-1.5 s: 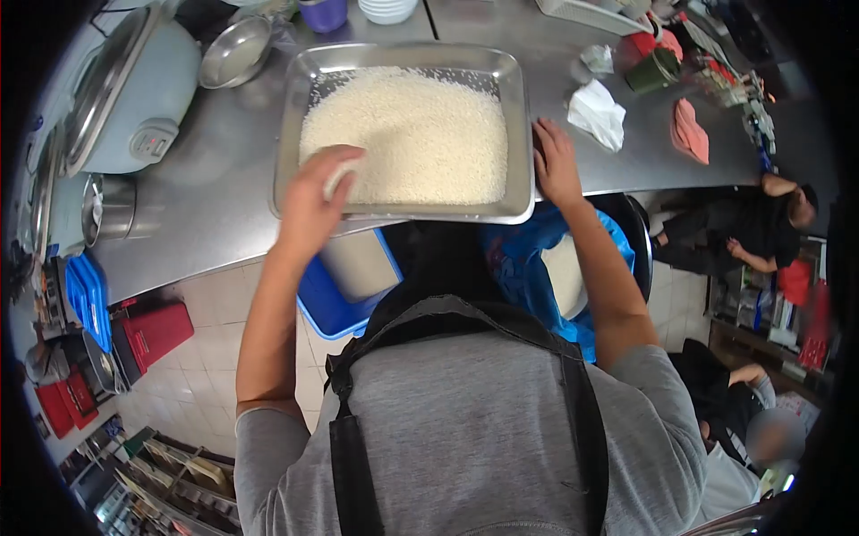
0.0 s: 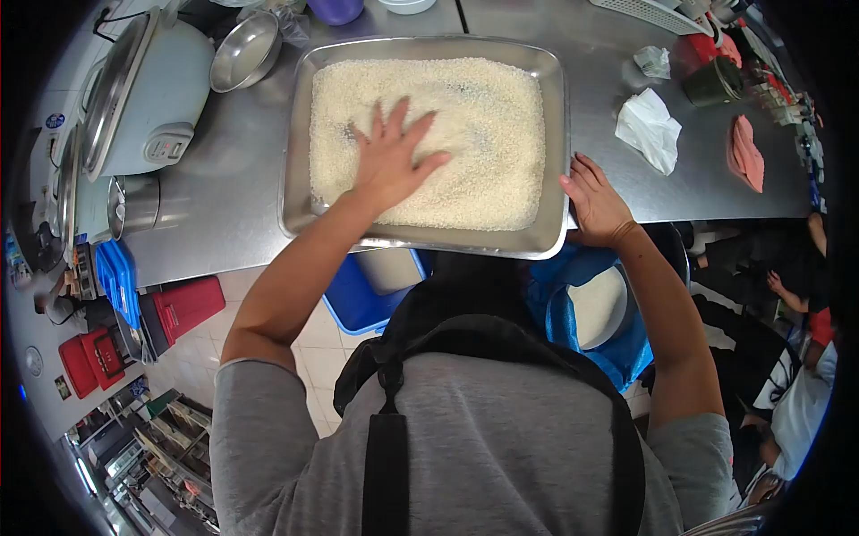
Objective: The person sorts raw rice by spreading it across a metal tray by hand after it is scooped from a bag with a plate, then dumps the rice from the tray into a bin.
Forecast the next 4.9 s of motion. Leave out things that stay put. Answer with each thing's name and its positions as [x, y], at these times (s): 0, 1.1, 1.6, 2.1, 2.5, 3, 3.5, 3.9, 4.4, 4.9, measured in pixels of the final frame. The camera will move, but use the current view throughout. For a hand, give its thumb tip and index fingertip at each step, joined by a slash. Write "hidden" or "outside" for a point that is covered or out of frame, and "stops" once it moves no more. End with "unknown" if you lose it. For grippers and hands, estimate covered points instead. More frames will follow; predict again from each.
rectangular metal tray: [427, 145] [427, 145] [427, 145] [427, 145] [427, 145] [427, 145] [427, 145] [427, 145] [427, 145] [400, 172]
left hand: [448, 160]/[430, 116] [357, 212]/[368, 181] [473, 223]/[490, 196] [457, 132]/[475, 112] [413, 191]/[417, 157] [485, 127]/[504, 102] [435, 154]/[428, 121] [442, 210]/[465, 188] [314, 168]/[312, 143] [295, 239]/[281, 232]

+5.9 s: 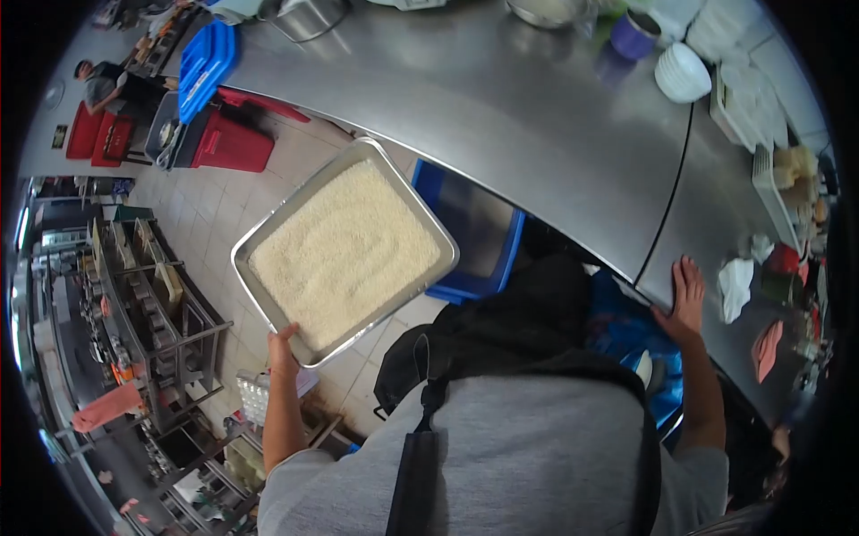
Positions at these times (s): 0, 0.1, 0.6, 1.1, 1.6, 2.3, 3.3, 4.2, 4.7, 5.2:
rectangular metal tray: [345, 251] [349, 252] [425, 229] [434, 230] [403, 225] [351, 214] [632, 200] stops
white deep plate: [648, 371] [648, 371] [648, 371] [648, 371] [648, 371] [648, 371] [614, 376] [623, 380] [623, 376] [626, 392]
left hand: [294, 328]/[291, 320] [297, 323]/[295, 317] [367, 254]/[363, 239] [382, 244]/[379, 222] [352, 247]/[341, 226] [262, 264]/[264, 248] [563, 156]/[565, 143] stops

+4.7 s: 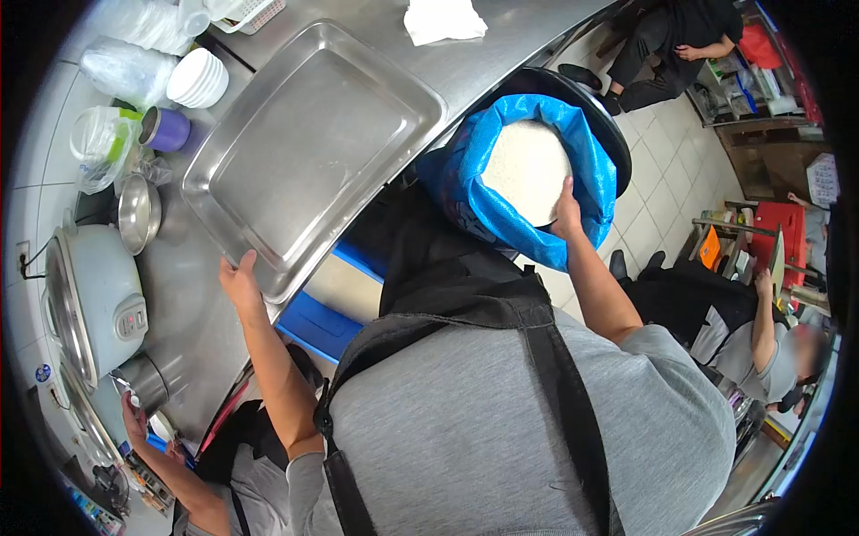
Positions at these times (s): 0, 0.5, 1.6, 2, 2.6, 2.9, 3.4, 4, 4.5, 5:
rectangular metal tray: [311, 157] [312, 158] [337, 137] [326, 141] [327, 140] [330, 141] [332, 141] [270, 196] stops
white deep plate: [526, 173] [543, 176] [544, 103] [393, 64] [300, 80] [203, 106] [325, 43] [263, 112] [231, 128] [220, 126]
left hand: [251, 250]/[240, 240] [250, 251]/[240, 241] [260, 224]/[255, 217] [260, 233]/[254, 233] [259, 233]/[253, 232] [261, 233]/[253, 231] [259, 237]/[252, 229] [242, 204]/[203, 167] [304, 157]/[276, 137] [284, 159]/[250, 134]
right hand: [569, 174]/[552, 187] [591, 179]/[575, 184] [607, 87]/[582, 91] [446, 8]/[437, 27] [319, 20]/[323, 11] [269, 18]/[222, 26] [386, 6]/outside [311, 49]/[307, 38] [290, 62]/[293, 39] [288, 53]/[294, 23]

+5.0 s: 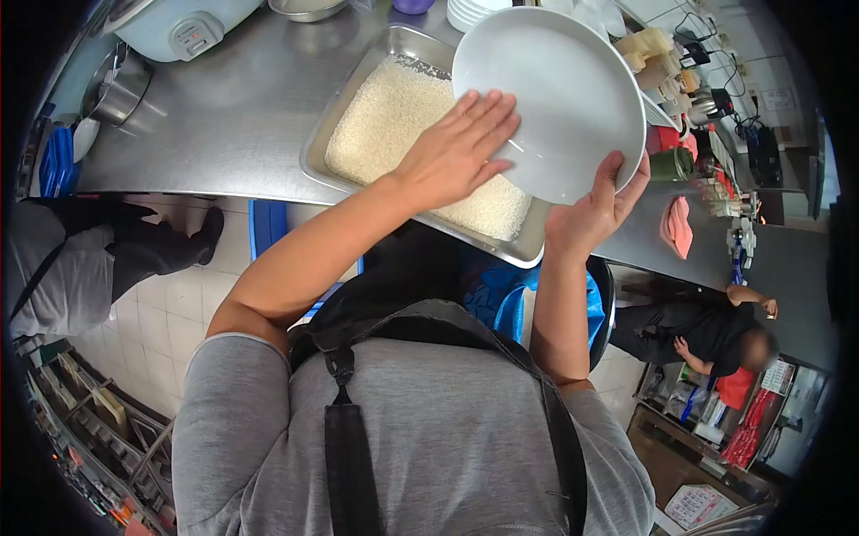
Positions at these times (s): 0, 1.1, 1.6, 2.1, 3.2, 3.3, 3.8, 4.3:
white deep plate: [549, 106] [589, 129] [602, 220] [603, 213] stops
left hand: [503, 155]/[518, 118] [473, 137]/[473, 123] [480, 185]/[505, 163] [444, 131]/[455, 106] [409, 136]/[411, 101] [429, 138]/[430, 104] [454, 147]/[453, 129] [409, 106]/[398, 81]
right hand: [620, 154]/[633, 142] [631, 175]/[623, 153] [629, 251]/[618, 236] [629, 252]/[634, 248] [500, 236]/[516, 182] stops

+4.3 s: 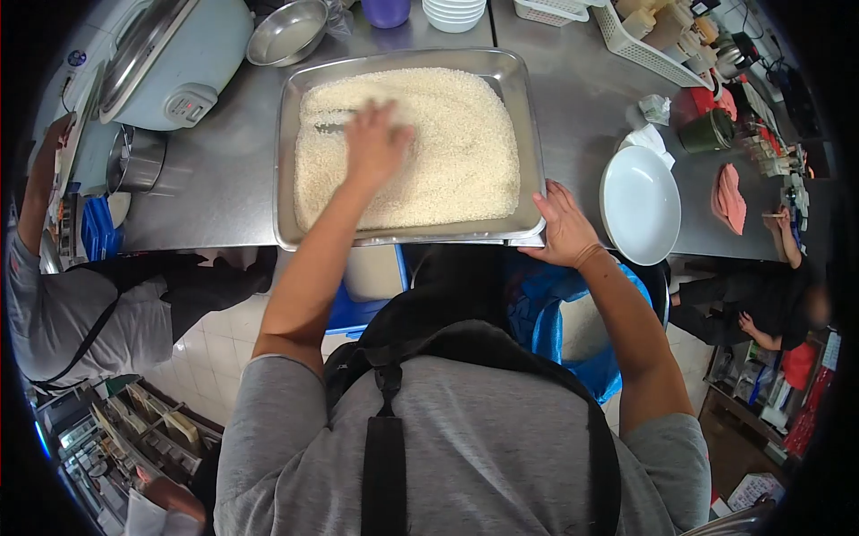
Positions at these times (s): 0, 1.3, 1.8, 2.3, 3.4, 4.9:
left hand: [406, 128]/[390, 105] [382, 205]/[379, 162] [492, 192]/[510, 161] [384, 170]/[380, 136] [490, 176]/[502, 139] [385, 137]/[383, 97]

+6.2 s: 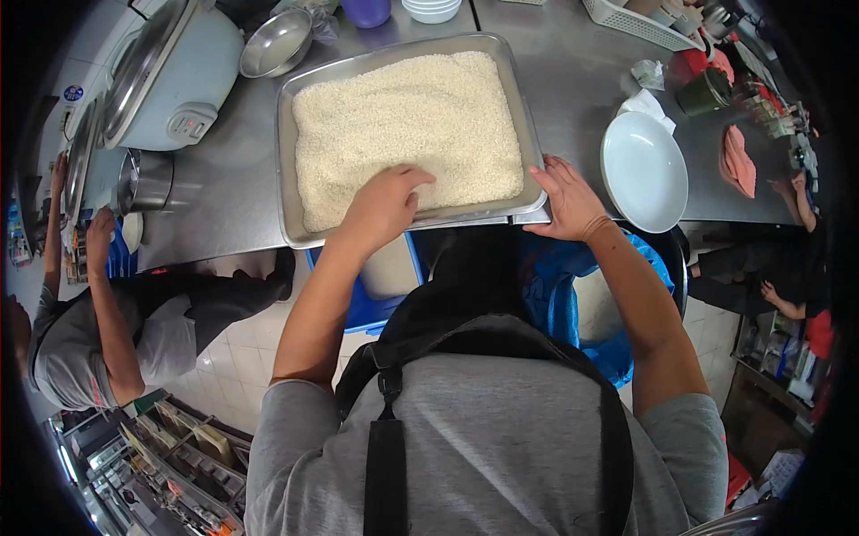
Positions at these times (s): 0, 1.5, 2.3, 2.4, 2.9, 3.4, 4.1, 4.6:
rectangular metal tray: [408, 139] [302, 333] [345, 307] [343, 296] [335, 283] [335, 288] [292, 299] [247, 330]
left hand: [411, 195]/[429, 181] [277, 415]/[272, 407] [310, 363]/[303, 352] [303, 349]/[298, 338] [300, 314]/[280, 298] [294, 334]/[274, 311] [253, 369]/[237, 348] [234, 431]/[224, 422]
right hand: [531, 224]/[528, 165] [530, 225]/[516, 164] [528, 222]/[511, 169] [529, 223]/[513, 170] [528, 224]/[515, 170] [529, 224]/[514, 171] [528, 229]/[516, 171] [518, 236]/[512, 188]

